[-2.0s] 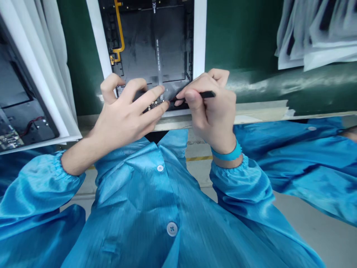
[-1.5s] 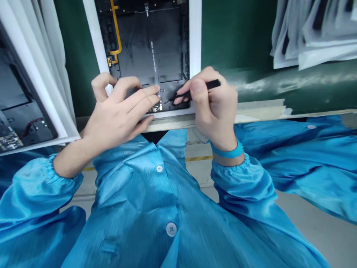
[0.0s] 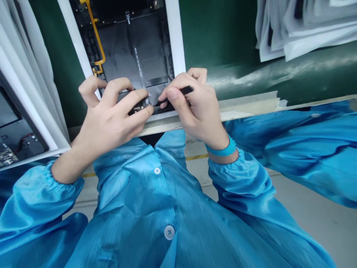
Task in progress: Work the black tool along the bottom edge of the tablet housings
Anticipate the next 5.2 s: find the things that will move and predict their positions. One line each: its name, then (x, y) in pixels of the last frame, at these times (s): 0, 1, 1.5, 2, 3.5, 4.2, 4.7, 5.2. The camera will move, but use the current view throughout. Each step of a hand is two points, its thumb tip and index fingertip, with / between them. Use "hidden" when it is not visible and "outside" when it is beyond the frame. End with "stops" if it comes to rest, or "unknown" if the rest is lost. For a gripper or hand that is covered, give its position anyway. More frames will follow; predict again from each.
thin black tool: (174, 96) (177, 91) (184, 87) (190, 84) (190, 157) (187, 87) (187, 86) (205, 96)
black tablet housing on white foam sheet: (129, 41) (129, 41) (129, 41) (129, 41) (132, 55) (131, 51) stops
left hand: (141, 115)/(151, 109) (143, 115)/(155, 110) (144, 115)/(156, 110) (150, 111)/(159, 107) outside outside unknown
right hand: (168, 89)/(161, 106) (170, 84)/(162, 100) (182, 75)/(171, 96) (194, 68)/(172, 91) (207, 138)/(181, 157) (188, 70)/(172, 91) (187, 71)/(171, 90) (222, 76)/(188, 100)

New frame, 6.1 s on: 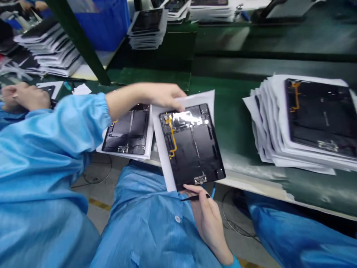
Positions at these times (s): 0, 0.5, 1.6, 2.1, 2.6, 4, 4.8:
thin black tool: (195, 197) (114, 191) (248, 211) (340, 191) (352, 178) (215, 160) (199, 151)
black tablet housing on white foam sheet: (191, 146) (126, 125) (130, 119) stops
black tablet housing on white foam sheet: (322, 118) (322, 118) (322, 118) (337, 118) (330, 121) (186, 132) (186, 132)
left hand: (181, 112)/(182, 113) (126, 98)/(129, 95) (281, 72)/(270, 78) (267, 76)/(264, 81) (272, 90)/(267, 90) (190, 127)/(191, 115) (180, 164)/(181, 161)
right hand: (200, 189)/(181, 186) (110, 176)/(95, 179) (265, 202)/(228, 199) outside/(316, 179) outside/(332, 155) (217, 152)/(201, 158) (191, 149)/(192, 156)

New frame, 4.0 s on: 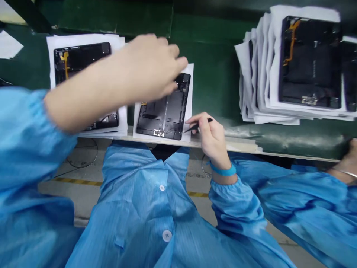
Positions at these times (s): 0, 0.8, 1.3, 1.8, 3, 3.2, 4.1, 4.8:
thin black tool: (198, 125) (182, 118) (192, 121) (191, 126) (181, 129) (180, 129) (191, 126) (190, 125)
left hand: (171, 88)/(171, 73) (163, 136)/(164, 132) (160, 135)/(166, 134) (159, 135)/(167, 136) (159, 133)/(162, 134) (157, 134)/(163, 136) (163, 137)/(167, 133) (166, 136)/(166, 132)
right hand: (200, 116)/(184, 126) (173, 116)/(175, 126) (187, 117)/(184, 127) (182, 126)/(182, 132) (178, 124)/(172, 132) (176, 126)/(170, 133) (189, 120)/(181, 128) (190, 119)/(182, 128)

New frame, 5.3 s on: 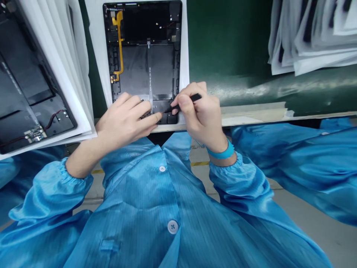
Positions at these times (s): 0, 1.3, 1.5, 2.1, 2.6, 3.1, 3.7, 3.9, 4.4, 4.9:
thin black tool: (183, 104) (192, 100) (191, 102) (189, 103) (187, 102) (186, 101) (185, 102) (175, 103) (191, 103) (184, 103)
left hand: (154, 124)/(158, 115) (153, 124)/(161, 114) (154, 123)/(162, 113) (155, 119)/(161, 111) (154, 119)/(163, 112) (154, 120)/(164, 111) (157, 119)/(165, 112) (148, 126)/(166, 113) (155, 118)/(165, 111) (153, 119)/(162, 112)
right hand: (182, 96)/(171, 109) (191, 94)/(180, 106) (191, 96)/(181, 106) (186, 98)/(177, 109) (185, 95)/(174, 109) (182, 98)/(175, 109) (186, 97)/(174, 108) (166, 101)/(156, 105) (185, 97)/(176, 109) (180, 100)/(175, 112)

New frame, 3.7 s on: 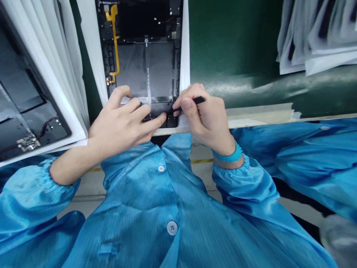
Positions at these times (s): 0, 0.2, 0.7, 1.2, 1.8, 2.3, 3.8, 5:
thin black tool: (187, 106) (176, 106) (193, 107) (186, 107) (197, 102) (192, 106) (196, 127) (212, 135)
black tablet housing on white foam sheet: (142, 61) (142, 61) (142, 61) (142, 61) (142, 61) (142, 61) (148, 73) (146, 72)
left hand: (157, 122)/(166, 114) (148, 130)/(166, 116) (155, 121)/(165, 113) (153, 122)/(162, 114) (153, 123)/(164, 114) (154, 122)/(162, 113) (114, 19)/outside (116, 20)/(115, 32)
right hand: (188, 102)/(174, 111) (166, 105)/(156, 108) (187, 101)/(177, 112) (181, 105)/(176, 115) (197, 94)/(182, 109) (189, 100)/(179, 112) (200, 120)/(179, 125) (223, 122)/(192, 143)

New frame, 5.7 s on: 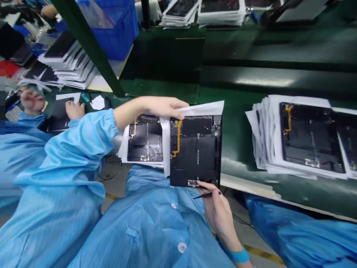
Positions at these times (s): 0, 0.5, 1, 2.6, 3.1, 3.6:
thin black tool: (208, 195) (167, 174) (179, 144) hidden hidden (254, 172)
black tablet housing on white foam sheet: (196, 150) (145, 137) (146, 137) (145, 135) (144, 135) (176, 146)
stack of tablet housings and foam sheets: (145, 141) (145, 141) (145, 141) (146, 137) (144, 136) (180, 149)
left hand: (182, 121)/(183, 120) (141, 114)/(140, 114) (128, 120)/(128, 124) (128, 129)/(132, 127) (129, 125)/(133, 117) unknown
right hand: (211, 186)/(194, 182) (166, 164)/(155, 173) (176, 138)/(172, 147) (159, 140)/(159, 134) (160, 136)/(161, 128) (260, 162)/(239, 167)

